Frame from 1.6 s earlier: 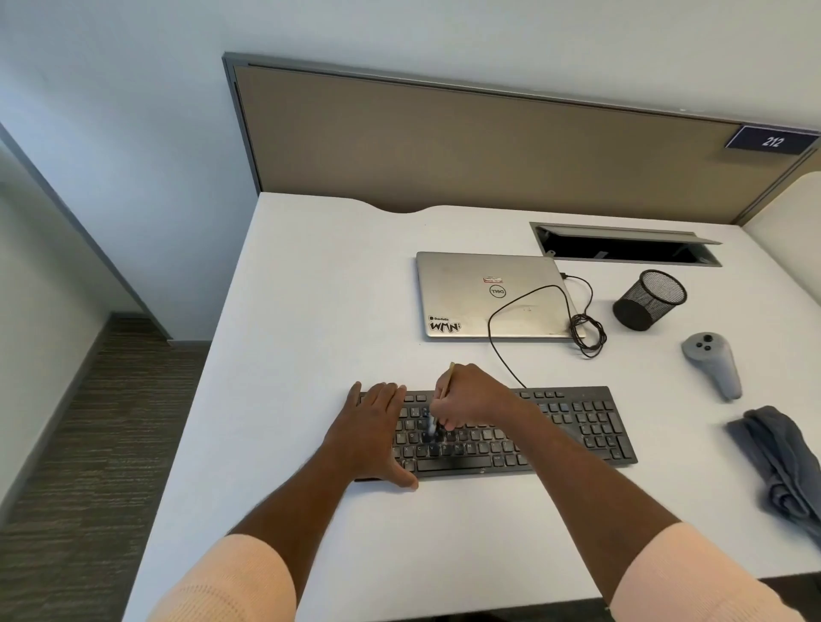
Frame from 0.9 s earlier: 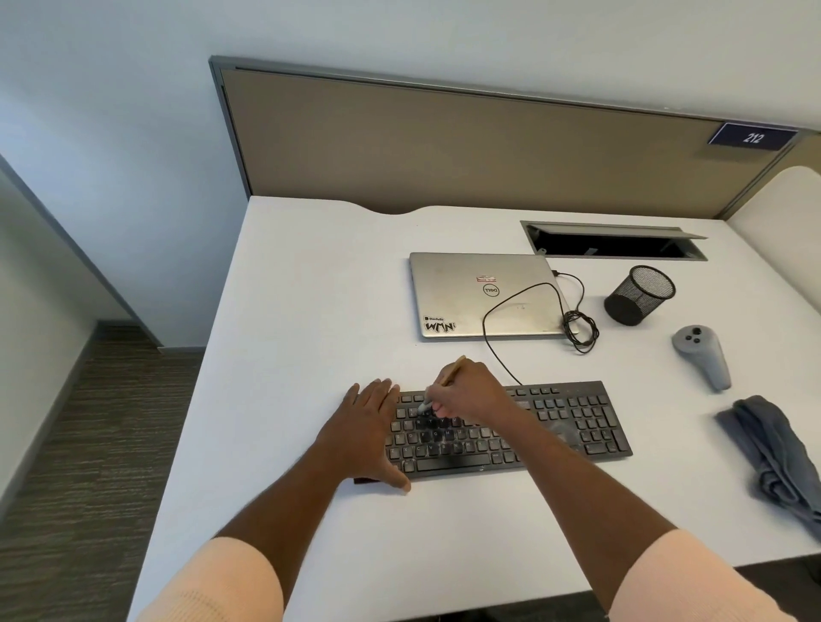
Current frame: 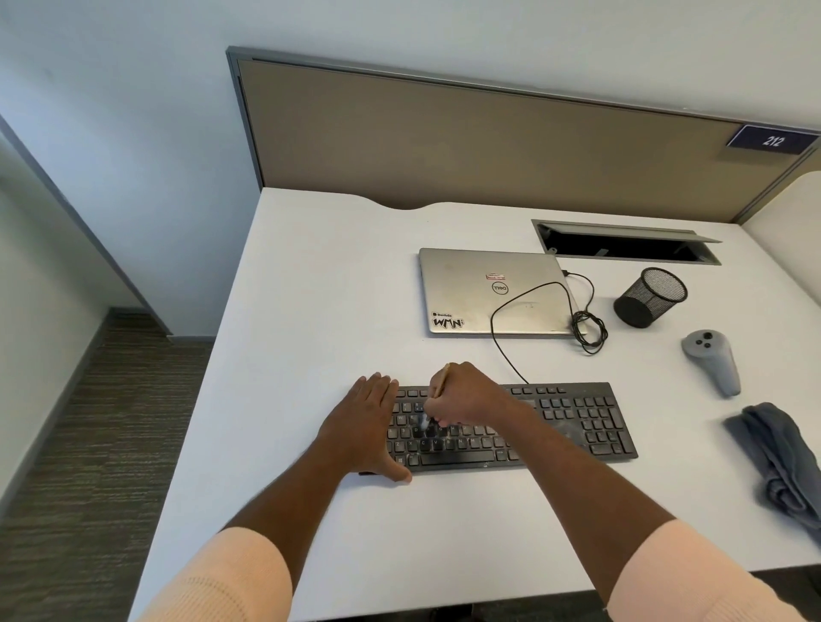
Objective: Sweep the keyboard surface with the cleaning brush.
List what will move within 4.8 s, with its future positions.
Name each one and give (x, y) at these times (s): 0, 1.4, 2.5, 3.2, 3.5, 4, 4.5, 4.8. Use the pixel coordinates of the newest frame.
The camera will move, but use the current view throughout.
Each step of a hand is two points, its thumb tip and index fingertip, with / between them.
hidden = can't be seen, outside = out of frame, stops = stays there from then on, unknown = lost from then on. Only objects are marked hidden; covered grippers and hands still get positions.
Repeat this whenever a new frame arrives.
small wooden-handled cleaning brush: (434, 403) (420, 403) (405, 390) (410, 391) (392, 397) (396, 404) (379, 396) (379, 406)
left hand: (415, 469)/(393, 374) (403, 471)/(381, 373) (401, 471)/(380, 374) (399, 471)/(378, 372) (398, 471)/(375, 374) (395, 473)/(372, 374) (387, 477)/(362, 381) (383, 477)/(360, 380)
right hand: (435, 403)/(435, 416) (420, 405)/(421, 418) (400, 387)/(406, 405) (409, 393)/(409, 402) (382, 396)/(388, 413) (398, 408)/(393, 417) (371, 395)/(383, 413) (373, 412)/(380, 425)

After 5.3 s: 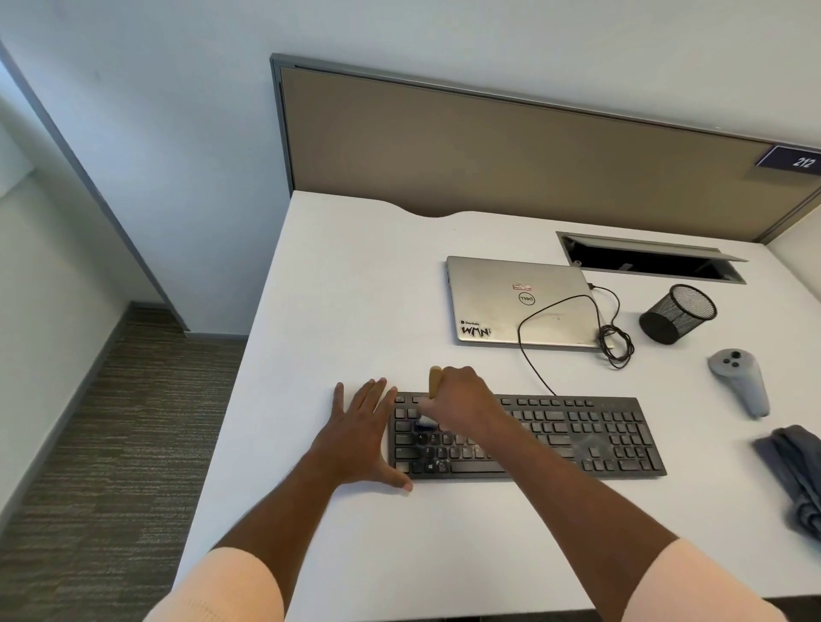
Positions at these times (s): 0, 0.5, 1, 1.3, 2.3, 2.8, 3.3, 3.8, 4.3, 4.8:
small wooden-handled cleaning brush: (431, 400) (421, 403) (412, 401) (415, 408) (463, 407) (490, 408) (530, 409) (562, 416) (585, 416) (596, 427)
left hand: (412, 483)/(390, 384) (414, 484)/(392, 383) (410, 484)/(391, 384) (409, 485)/(392, 383) (457, 481)/(442, 385) (483, 484)/(469, 387) (509, 482)/(502, 389) (519, 482)/(508, 388) stops
right hand: (424, 398)/(432, 400) (419, 401)/(425, 410) (409, 398)/(415, 412) (406, 412)/(414, 421) (457, 407)/(465, 408) (485, 408)/(491, 412) (525, 410)/(527, 418) (552, 416)/(557, 427) (578, 420)/(586, 433) (588, 429)/(605, 433)

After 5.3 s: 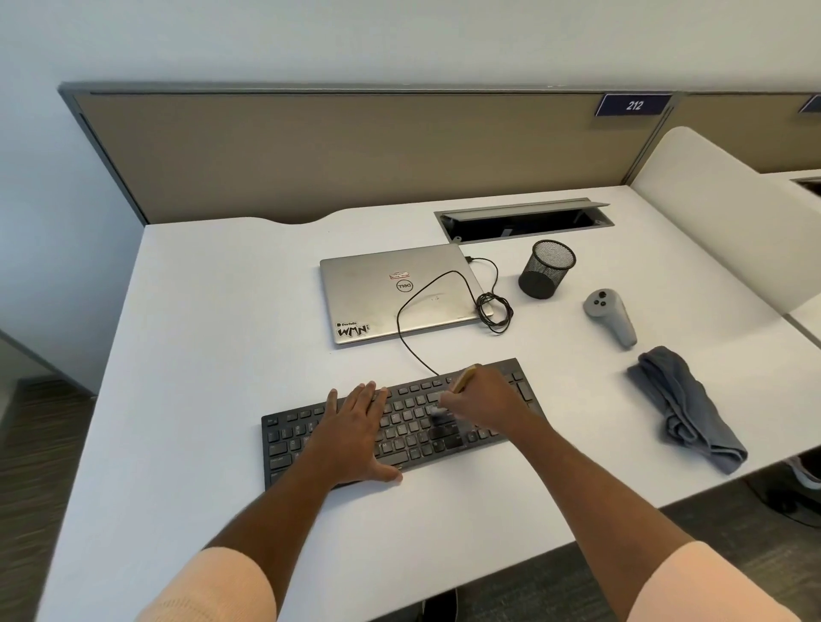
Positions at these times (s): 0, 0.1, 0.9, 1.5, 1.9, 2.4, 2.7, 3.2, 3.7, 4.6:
small wooden-handled cleaning brush: (452, 392) (446, 393) (441, 406) (460, 400) (440, 404) (428, 403) (430, 406) (441, 405) (438, 400) (442, 397)
right hand: (446, 397)/(459, 408) (437, 399)/(448, 411) (442, 414)/(433, 416) (464, 402)/(453, 411) (439, 414)/(437, 420) (419, 407)/(421, 414) (431, 410)/(422, 418) (446, 401)/(436, 417) (439, 406)/(427, 414) (443, 403)/(439, 410)

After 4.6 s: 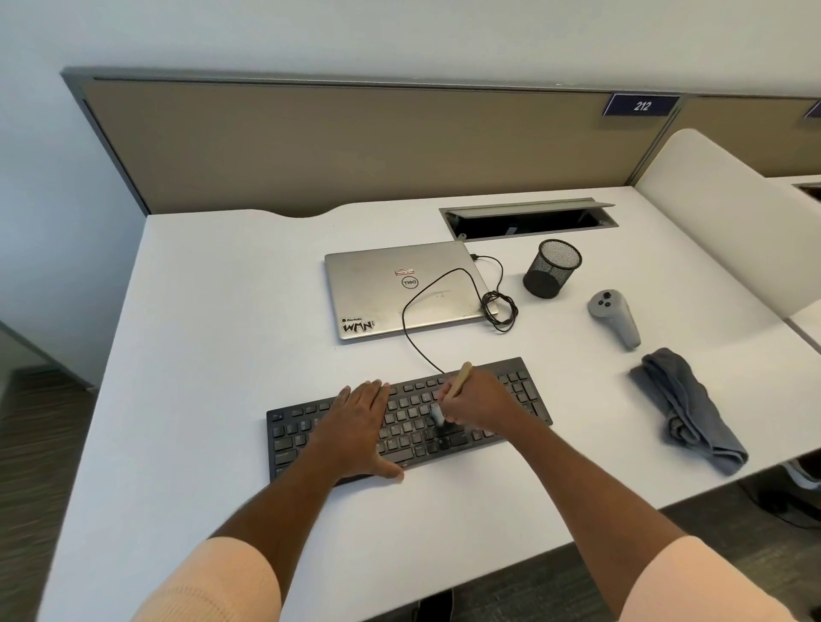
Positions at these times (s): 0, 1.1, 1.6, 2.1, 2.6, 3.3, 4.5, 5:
small wooden-handled cleaning brush: (449, 395) (428, 407) (448, 403) (459, 387) (410, 398) (400, 406) (385, 414) (390, 426)
left hand: (407, 469)/(387, 377) (405, 470)/(385, 377) (404, 469)/(384, 377) (404, 468)/(386, 375) (385, 472)/(365, 380) (377, 476)/(361, 381) (362, 480)/(345, 385) (362, 479)/(345, 383)
right hand: (450, 401)/(446, 408) (422, 413)/(430, 421) (445, 399)/(455, 405) (452, 388)/(463, 399) (401, 401)/(407, 413) (401, 415)/(391, 418) (383, 422)/(382, 430) (389, 432)/(377, 437)

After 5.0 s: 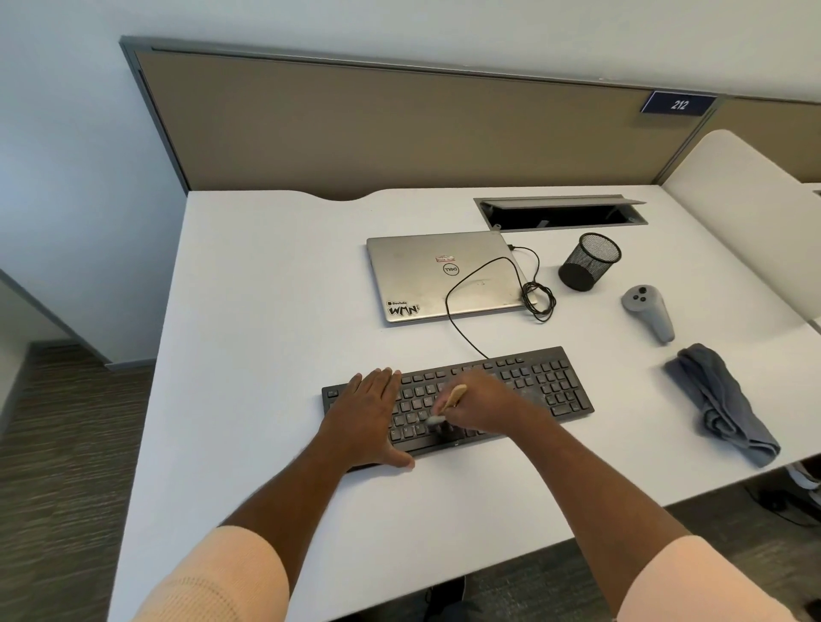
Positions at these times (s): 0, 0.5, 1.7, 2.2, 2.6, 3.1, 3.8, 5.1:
small wooden-handled cleaning brush: (446, 405) (463, 398) (433, 395) (436, 390) (443, 384) (455, 390) (430, 396) (403, 393)
left hand: (417, 456)/(398, 364) (416, 456)/(397, 365) (418, 454)/(398, 364) (418, 455)/(397, 365) (418, 455)/(398, 365) (418, 456)/(397, 366) (402, 458)/(380, 368) (385, 460)/(362, 370)
right hand: (446, 411)/(434, 416) (462, 401)/(451, 408) (429, 403)/(423, 405) (433, 397)/(430, 403) (439, 387)/(443, 400) (452, 397)/(455, 409) (423, 404)/(422, 413) (401, 401)/(400, 408)

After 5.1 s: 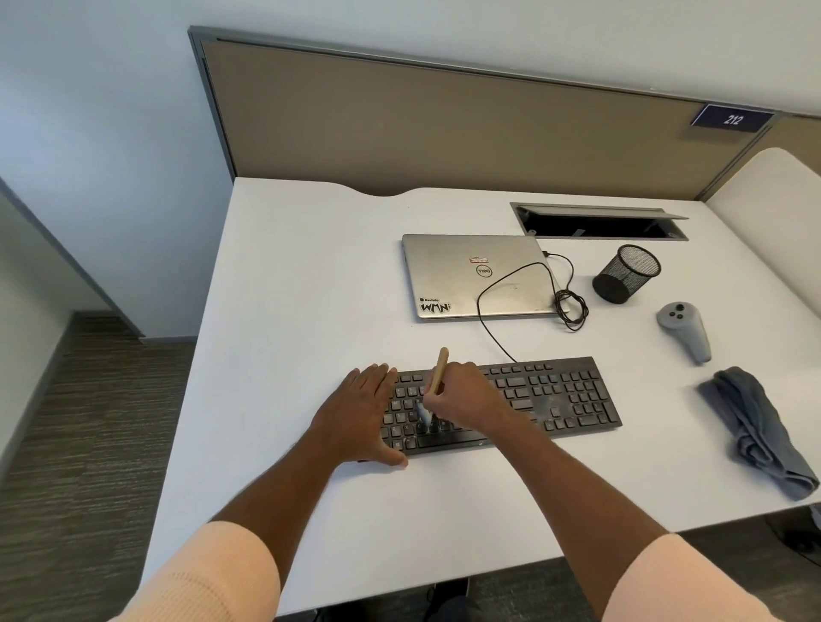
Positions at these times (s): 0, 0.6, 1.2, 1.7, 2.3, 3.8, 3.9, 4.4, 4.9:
small wooden-handled cleaning brush: (432, 387) (430, 381) (421, 384) (415, 386) (405, 381) (371, 392) (369, 394) (376, 397) (408, 394)
left hand: (410, 452)/(393, 362) (411, 452)/(392, 362) (412, 451)/(392, 361) (408, 453)/(391, 361) (398, 455)/(380, 365) (379, 460)/(361, 367) (379, 459)/(361, 366) (380, 460)/(361, 365) (395, 463)/(384, 365)
right hand: (430, 396)/(428, 402) (426, 389)/(428, 396) (418, 392)/(421, 401) (413, 395)/(416, 402) (402, 390)/(406, 398) (374, 399)/(358, 403) (372, 402)/(355, 408) (378, 407)/(367, 413) (410, 406)/(408, 412)

